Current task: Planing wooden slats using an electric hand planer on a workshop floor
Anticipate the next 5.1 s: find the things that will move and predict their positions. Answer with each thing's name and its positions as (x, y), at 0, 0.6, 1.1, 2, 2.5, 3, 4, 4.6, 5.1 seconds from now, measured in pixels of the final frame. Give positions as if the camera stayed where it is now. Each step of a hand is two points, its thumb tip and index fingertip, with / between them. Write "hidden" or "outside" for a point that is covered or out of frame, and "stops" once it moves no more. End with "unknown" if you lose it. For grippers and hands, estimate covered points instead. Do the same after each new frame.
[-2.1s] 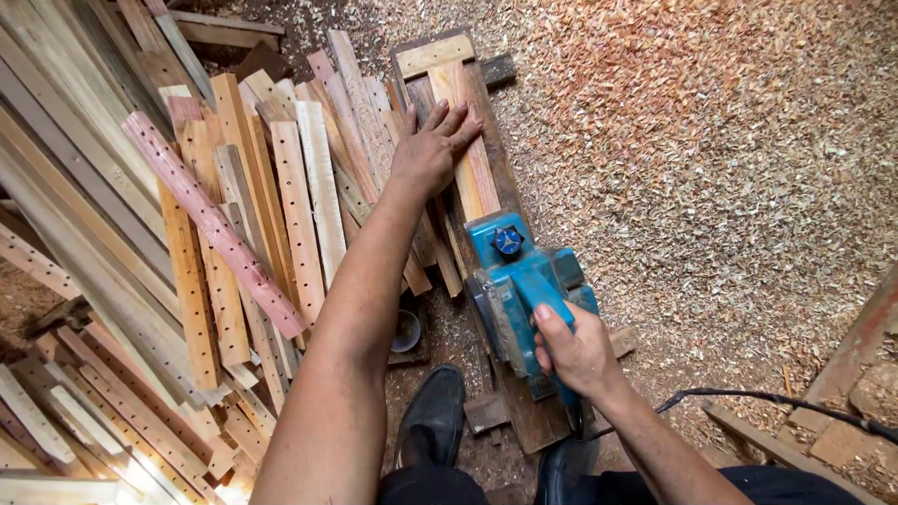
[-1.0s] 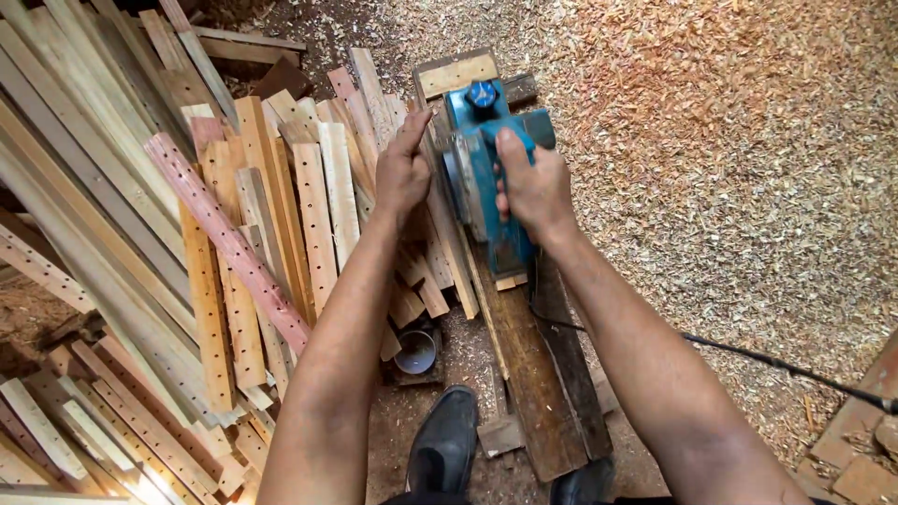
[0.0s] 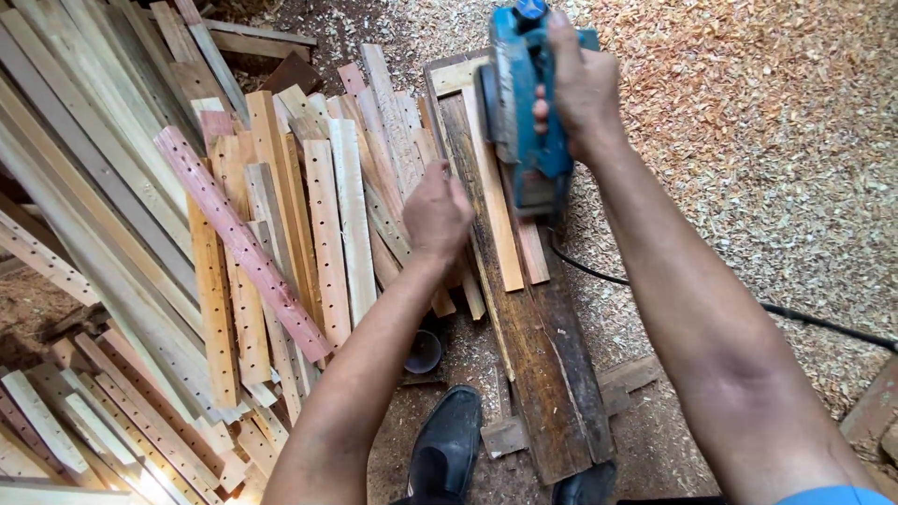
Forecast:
blue electric hand planer: (530, 109) (528, 134) (519, 134) stops
bunch of reddish and tan drilled slats: (502, 196) (451, 188) (312, 229) (238, 283) (279, 278) (321, 267) (369, 281) (252, 317) outside
pink drilled slat: (243, 243) (243, 243) (243, 243) (266, 257) (307, 234) (337, 233) (385, 249) (261, 269) outside
left hand: (453, 180)/(448, 164) (468, 204)/(436, 194) (359, 261)/(306, 235) (273, 290)/(260, 270) (289, 300)/(288, 281) (334, 286)/(317, 265) (386, 309)/(387, 283) (292, 382)/(278, 361) (22, 288)/(6, 261)
right hand: (555, 14)/(542, 70) (553, 67)/(538, 109) (418, 187)/(416, 186) (270, 398)/(309, 327) (357, 357)/(355, 317) (361, 373)/(367, 341) (389, 391)/(395, 361) (296, 436)/(295, 386) (51, 304)/(65, 303)

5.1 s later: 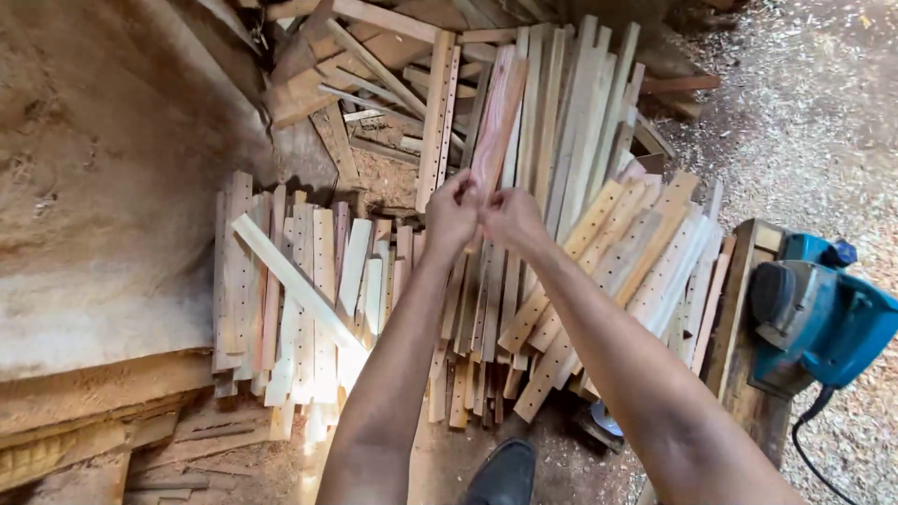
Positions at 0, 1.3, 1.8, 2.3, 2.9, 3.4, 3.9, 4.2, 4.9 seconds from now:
bunch of reddish and tan drilled slats: (498, 129) (456, 140) stops
pink drilled slat: (490, 123) (451, 138) stops
orange drilled slat: (560, 267) (569, 242) (587, 256) (530, 200) (473, 137) stops
bunch of pale yellow and grey drilled slats: (586, 267) (586, 267) (586, 267) (586, 267) (586, 267) (593, 250) (578, 251) (573, 256) (611, 291)
left hand: (484, 196)/(479, 175) (562, 273)/(553, 261) (578, 260)/(590, 249) (511, 234)/(510, 221) (484, 194)/(485, 180) (571, 306)/(559, 285) (554, 280)/(548, 272) (551, 285)/(545, 276) (599, 312)/(584, 295)
right hand: (478, 214)/(487, 220) (607, 324)/(608, 306) (569, 335)/(562, 317) (521, 277)/(527, 268) (495, 210)/(494, 194) (604, 329)/(605, 319) (539, 388)/(551, 402) (544, 392)/(543, 407) (571, 378)/(590, 344)

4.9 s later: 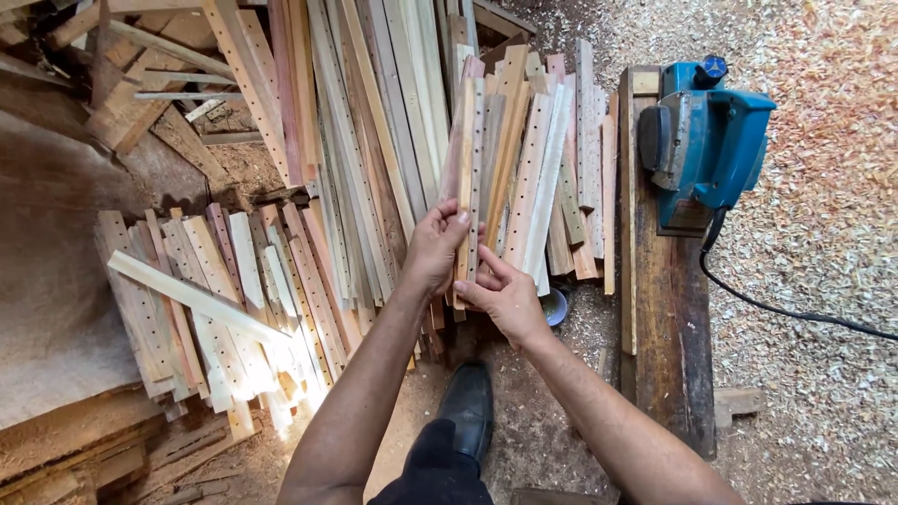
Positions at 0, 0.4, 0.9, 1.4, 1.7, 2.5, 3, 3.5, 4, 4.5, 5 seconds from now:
blue electric hand planer: (700, 146) (700, 146) (700, 146) (700, 146) (700, 146) (700, 146) (697, 156) (752, 277) (686, 290) (681, 259) (693, 104)
bunch of pale yellow and grey drilled slats: (469, 189) (503, 192) (530, 199) (722, 263) (837, 313) (795, 119) (663, 160) (672, 183) (668, 147) (668, 128) (697, 218)
left hand: (465, 215)/(458, 203) (504, 220)/(487, 200) (506, 222)/(486, 217) (706, 215)/(683, 225) (781, 293)/(709, 245) (705, 171)/(716, 137) (631, 188)/(660, 186) (666, 196)/(683, 189) (649, 169)/(684, 151) (641, 143)/(689, 117) (605, 113)/(622, 85)
right hand: (451, 286)/(477, 248) (480, 288)/(486, 274) (515, 296)/(524, 282) (620, 358)/(623, 321) (680, 396)/(680, 355) (720, 192)/(728, 177) (762, 100)/(734, 126) (838, 230)/(790, 269) (739, 265)/(709, 305) (738, 230)/(706, 268) (772, 21)/(730, 74)

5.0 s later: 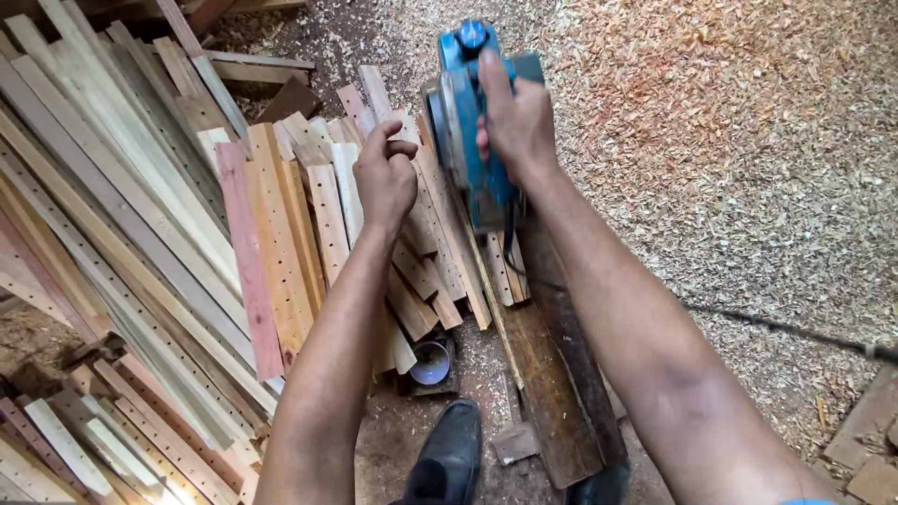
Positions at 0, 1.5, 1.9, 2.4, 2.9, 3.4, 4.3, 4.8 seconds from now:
blue electric hand planer: (481, 123) (475, 127) (562, 202) (565, 255) (574, 261) (569, 264) (533, 312) (477, 153)
bunch of pale yellow and grey drilled slats: (508, 269) (508, 269) (486, 210) (487, 256) (504, 240) (490, 236) (483, 178) (505, 281)
left hand: (394, 162)/(402, 124) (402, 174)/(399, 122) (501, 213)/(458, 196) (482, 253)/(494, 261) (501, 288)/(488, 261) (499, 265)/(475, 247) (496, 160)/(464, 120) (397, 141)/(379, 120)
right hand: (487, 52)/(483, 107) (481, 58)/(483, 114) (592, 135)/(565, 176) (597, 211)/(582, 252) (611, 215)/(595, 257) (598, 219)/(585, 264) (550, 318)/(540, 344) (493, 101)/(482, 147)

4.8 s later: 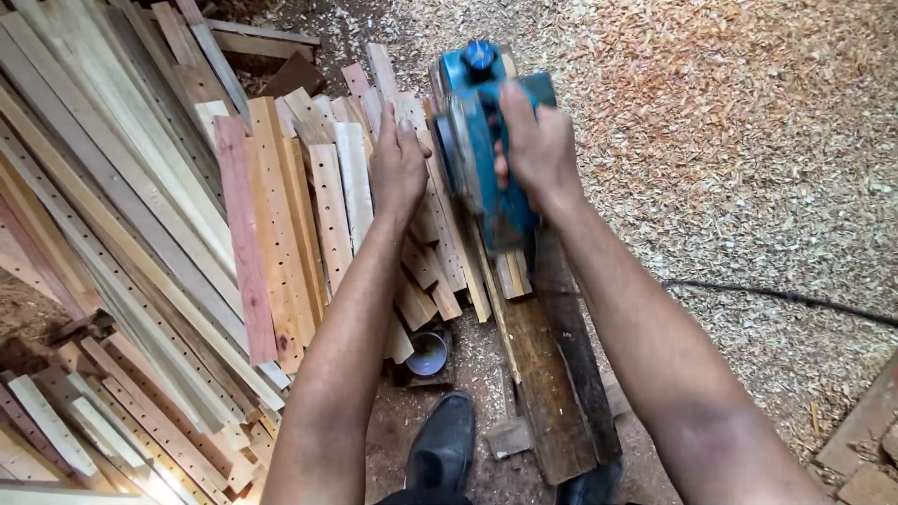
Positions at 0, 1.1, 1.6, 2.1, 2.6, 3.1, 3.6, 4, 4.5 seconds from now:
blue electric hand planer: (488, 140) (622, 292) (579, 343) (546, 302) (517, 187) (544, 169) (583, 343) (548, 251) (501, 99)
bunch of pale yellow and grey drilled slats: (512, 274) (517, 215) (504, 179) (491, 148) (496, 184) (502, 230) (509, 174) (492, 129) (492, 129)
left hand: (404, 124)/(387, 102) (526, 226)/(527, 216) (476, 181)/(516, 156) (484, 160)/(509, 154) (415, 125)/(435, 93) (442, 155)/(448, 162) (516, 150)/(483, 141) (438, 104)/(432, 118) (424, 159)/(429, 156)
right hand: (509, 83)/(494, 133) (656, 244)/(623, 268) (600, 348)/(587, 386) (558, 294)/(544, 351) (533, 142)/(514, 190) (577, 101)/(552, 150) (601, 358)/(594, 396) (567, 235)/(560, 285) (516, 12)/(504, 65)

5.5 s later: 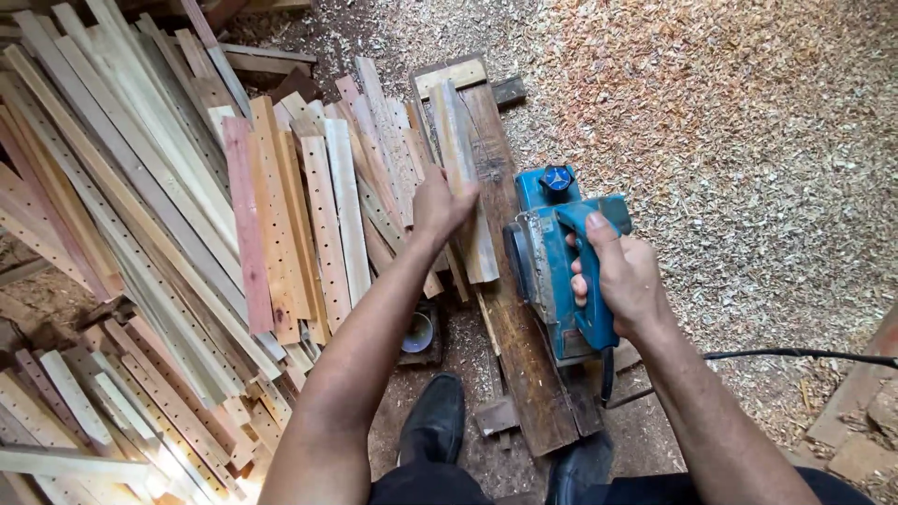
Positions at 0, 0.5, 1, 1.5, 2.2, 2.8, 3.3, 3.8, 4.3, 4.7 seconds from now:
blue electric hand planer: (564, 264) (580, 265) (581, 273) (525, 298) (462, 117) (549, 167) (488, 137) (485, 125) stops
bunch of pale yellow and grey drilled slats: (463, 182) (471, 164) (475, 180) (468, 155) (470, 229) (462, 168) (424, 164) (395, 166) (422, 199) (430, 229)
left hand: (486, 191)/(455, 187) (485, 173)/(497, 159) (491, 206)/(496, 193) (449, 162)/(491, 139) (388, 144)/(394, 97) (504, 198)/(461, 167) (441, 195)/(437, 180) (427, 182)/(410, 176) (440, 210)/(435, 198) (447, 221)/(445, 200)
right hand: (588, 213)/(569, 243) (590, 210)/(576, 264) (584, 239)/(575, 280) (536, 308)/(529, 335) (469, 61)/(460, 110) (569, 88)/(551, 137) (493, 73)/(488, 114) (443, 185)/(467, 151) (474, 270)/(469, 245) (464, 299)/(468, 268)

